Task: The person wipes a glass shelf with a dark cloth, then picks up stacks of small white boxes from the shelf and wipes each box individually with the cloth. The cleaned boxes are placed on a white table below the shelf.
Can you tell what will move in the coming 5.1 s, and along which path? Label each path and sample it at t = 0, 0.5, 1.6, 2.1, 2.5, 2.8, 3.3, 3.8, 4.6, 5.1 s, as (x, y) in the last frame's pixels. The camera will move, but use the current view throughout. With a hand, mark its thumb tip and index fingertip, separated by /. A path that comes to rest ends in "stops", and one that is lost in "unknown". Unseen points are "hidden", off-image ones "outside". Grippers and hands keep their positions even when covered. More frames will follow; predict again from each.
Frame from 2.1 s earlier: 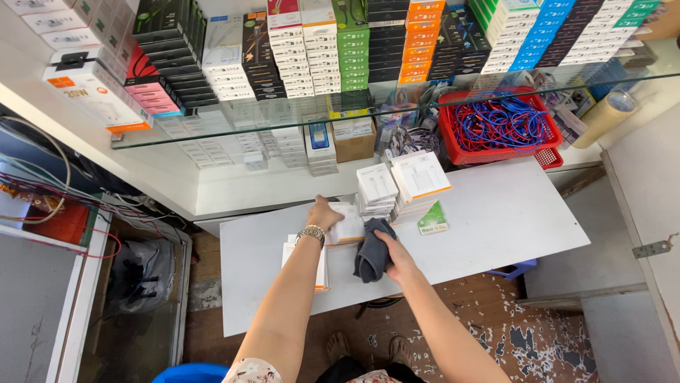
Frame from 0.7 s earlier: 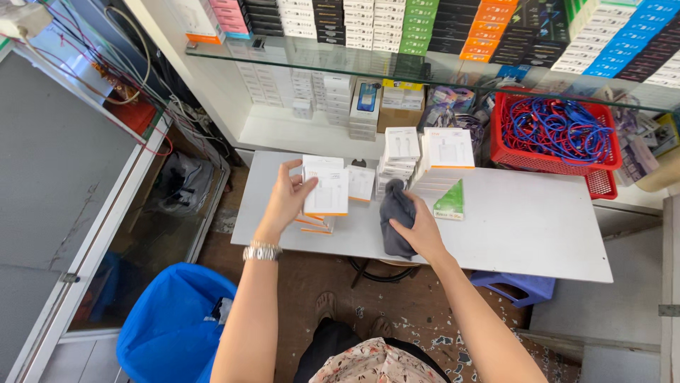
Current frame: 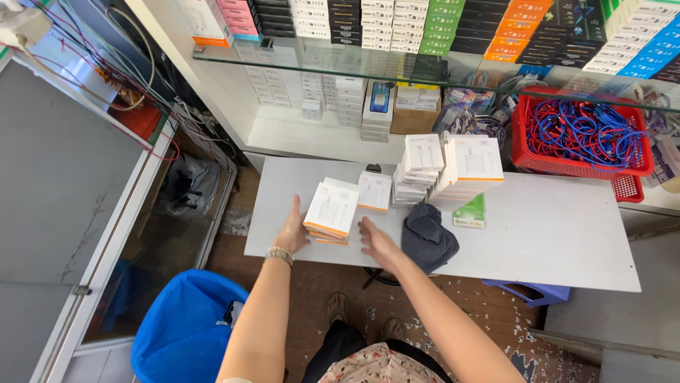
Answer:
dark gray cloth: (428, 237) (428, 237) (428, 237) (428, 237) (428, 237) (428, 237) (426, 230) (421, 238) (402, 229) (397, 206)
stack of white boxes with orange stripes: (328, 228) (327, 207) (337, 182) (352, 185) (372, 182) stops
white box with orange stripe: (331, 207) (327, 187) (340, 161) (357, 163) (378, 158) stops
white box with orange stripe: (373, 190) (373, 190) (373, 191) (382, 221) (380, 238) (383, 222) (365, 227) (359, 228) (380, 239) (380, 235)
white box with orange stripe: hidden hidden hidden hidden hidden hidden (346, 221) (349, 227) (355, 239) (355, 239)
left hand: (295, 195)/(313, 212) (300, 180)/(319, 190) (317, 161)/(328, 172) (333, 163)/(344, 174) (348, 168)/(360, 177) (336, 185)/(342, 201) (362, 226)/(342, 219) (366, 230)/(334, 213) (362, 218)/(372, 212) (373, 219)/(385, 216)
right hand: (366, 218)/(359, 224) (345, 198)/(341, 199) (375, 203)/(387, 210) (390, 231)/(387, 232) (395, 248)/(391, 245) (398, 236)/(391, 228) (404, 242)/(412, 221) (424, 250)/(437, 230) (401, 227)/(403, 209) (397, 229)/(406, 198)

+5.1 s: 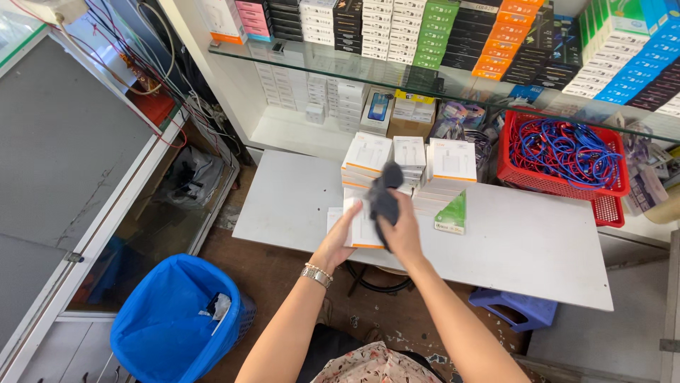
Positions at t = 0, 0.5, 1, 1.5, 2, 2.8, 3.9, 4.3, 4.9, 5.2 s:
dark gray cloth: (384, 199) (389, 213) (394, 210) (400, 229) (412, 237) (376, 226) (405, 215) (377, 211) (417, 237) (410, 231)
white box with orange stripe: (364, 222) (374, 234) (379, 227) (362, 205) (374, 147) (369, 142) (369, 142) (369, 142) (369, 142) hidden
white box with orange stripe: (335, 220) (335, 220) (335, 220) (335, 220) (335, 220) (347, 227) (375, 226) (358, 231) (344, 219) (365, 138)
left hand: (359, 205)/(372, 206) (385, 247)/(376, 210) (386, 244)/(384, 205) (354, 196)/(359, 197) (370, 147)/(352, 134) (338, 217)/(323, 212) (371, 231)/(367, 218) (346, 225)/(350, 226) (325, 209)/(333, 206) (349, 122)/(349, 121)
right hand: (379, 216)/(390, 189) (384, 219)/(395, 195) (392, 217)/(399, 194) (404, 221)/(408, 208) (411, 225)/(418, 221) (372, 221)/(382, 220) (398, 217)/(412, 205) (376, 236)/(391, 212) (410, 237)/(427, 224) (403, 231)/(419, 221)

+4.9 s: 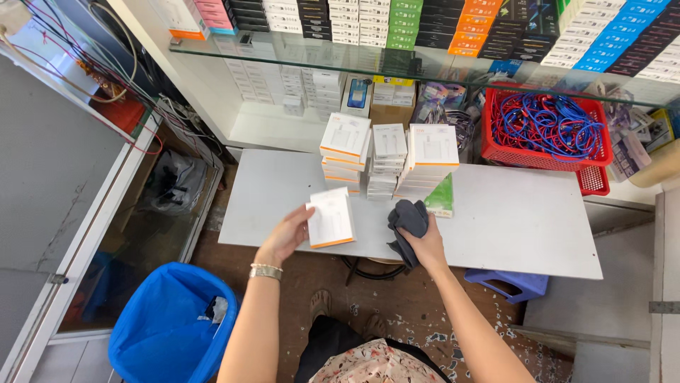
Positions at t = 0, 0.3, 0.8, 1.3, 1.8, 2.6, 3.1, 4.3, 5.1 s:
dark gray cloth: (408, 228) (400, 223) (414, 221) (485, 176) (508, 188) (485, 219) (423, 209) (399, 216) (472, 170)
white box with orange stripe: (330, 218) (343, 134) (355, 127) stops
white box with orange stripe: (433, 145) (433, 145) (433, 145) (433, 145) (478, 163) (434, 217) (399, 214) (349, 212) (346, 207)
left hand: (311, 209)/(319, 204) (326, 116)/(326, 115) (355, 109)/(349, 90) (431, 164)/(416, 145) (469, 200)/(464, 172) (439, 226)/(436, 201) (403, 229)/(411, 188) (344, 198)/(339, 203) (426, 172)/(419, 158)
right hand: (400, 228)/(417, 213) (393, 223)/(409, 211) (412, 219)/(423, 211) (492, 178)/(492, 168) (499, 183)/(522, 184) (490, 206)/(490, 195) (412, 212)/(437, 196) (391, 220)/(407, 210) (468, 165)/(479, 159)

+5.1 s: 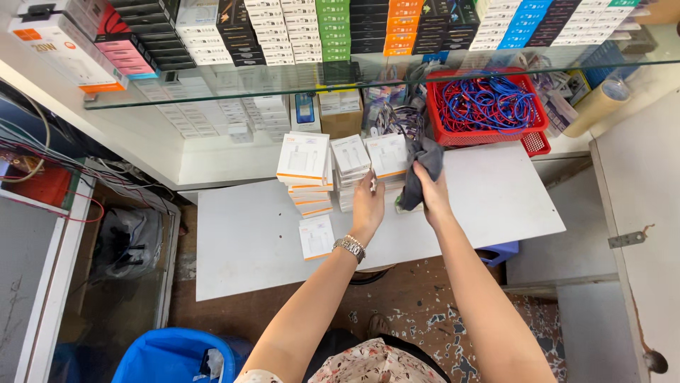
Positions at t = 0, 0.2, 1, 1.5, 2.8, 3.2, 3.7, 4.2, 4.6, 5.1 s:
dark gray cloth: (421, 168) (423, 171) (412, 189) (390, 187) (395, 210) (387, 183) (381, 170) (382, 186) (400, 186) (391, 185)
white box with orange stripe: (388, 155) (391, 155) (372, 199) (369, 210) (387, 205) (348, 183) (346, 186) (342, 189) (354, 191) (348, 188)
left hand: (380, 181)/(369, 169) (387, 179)/(379, 170) (369, 196)/(370, 182) (377, 227)/(367, 201) (390, 224)/(381, 197) (351, 181)/(354, 173) (351, 179)/(358, 173) (342, 172)/(350, 166) (346, 176)/(354, 172) (343, 171)/(347, 165)
right hand: (416, 164)/(424, 155) (411, 168)/(426, 157) (399, 195)/(421, 175) (383, 197)/(394, 169) (404, 196)/(387, 196) (377, 206)/(391, 178) (363, 192)/(385, 163) (358, 217)/(393, 174) (386, 201)/(405, 171) (384, 206)/(388, 185)

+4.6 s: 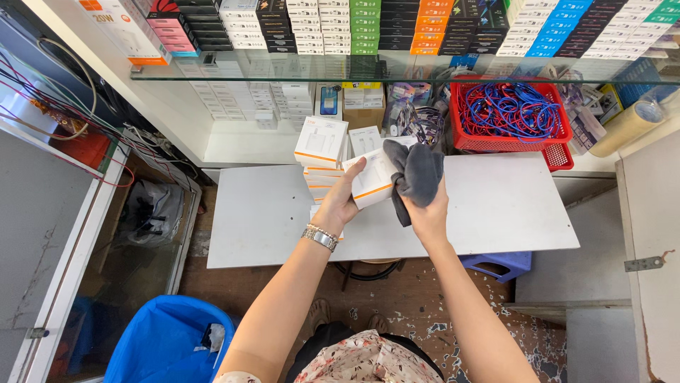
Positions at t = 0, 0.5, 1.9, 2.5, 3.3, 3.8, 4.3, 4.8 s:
dark gray cloth: (415, 176) (407, 175) (370, 218) (377, 212) (451, 173) (442, 171) (419, 175) (392, 175)
white box with orange stripe: (371, 177) (365, 172) (337, 218) (328, 219) (323, 219) stops
white box with orange stripe: (400, 152) (400, 152) (400, 152) (400, 152) (400, 152) (415, 156) (391, 169) (372, 198)
left hand: (364, 161)/(373, 160) (362, 155)/(368, 152) (332, 229)/(325, 220) (322, 233)/(309, 218) (383, 175)/(380, 171) (413, 185)/(405, 175) (386, 176)/(388, 169) (379, 219)/(369, 190)
right hand: (400, 188)/(422, 162) (397, 193)/(404, 175) (359, 221)/(370, 213) (368, 213)/(373, 212) (444, 167)/(454, 160) (427, 171)/(446, 165) (400, 200)/(426, 176) (380, 202)/(398, 171)

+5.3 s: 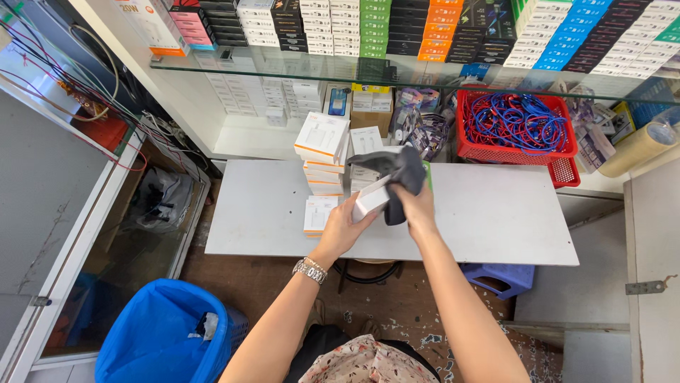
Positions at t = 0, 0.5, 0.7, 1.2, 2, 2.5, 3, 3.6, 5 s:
dark gray cloth: (399, 179) (390, 197) (396, 190) (400, 198) (423, 181) (449, 185) (432, 185) (411, 184) (450, 198)
white box with orange stripe: (372, 198) (346, 189) (354, 198) (323, 213) (314, 212) (314, 212) (314, 212) (314, 212) hidden
white box with orange stripe: hidden (399, 160) (399, 160) (399, 160) (397, 162) (421, 170) (397, 184) (380, 201) (324, 212)
left hand: (375, 216)/(366, 196) (344, 187)/(344, 176) (350, 195)/(349, 186) (320, 206)/(307, 198) (392, 193)/(383, 178) (402, 178)/(397, 174) (404, 183)/(404, 176) (383, 215)/(376, 191) (328, 202)/(315, 185)
right hand: (391, 186)/(402, 170) (374, 215)/(392, 186) (381, 202)/(401, 180) (391, 200)/(405, 190) (415, 176)/(425, 170) (441, 182)/(450, 175) (417, 193)/(439, 180) (394, 191)/(404, 172) (441, 199)/(454, 196)

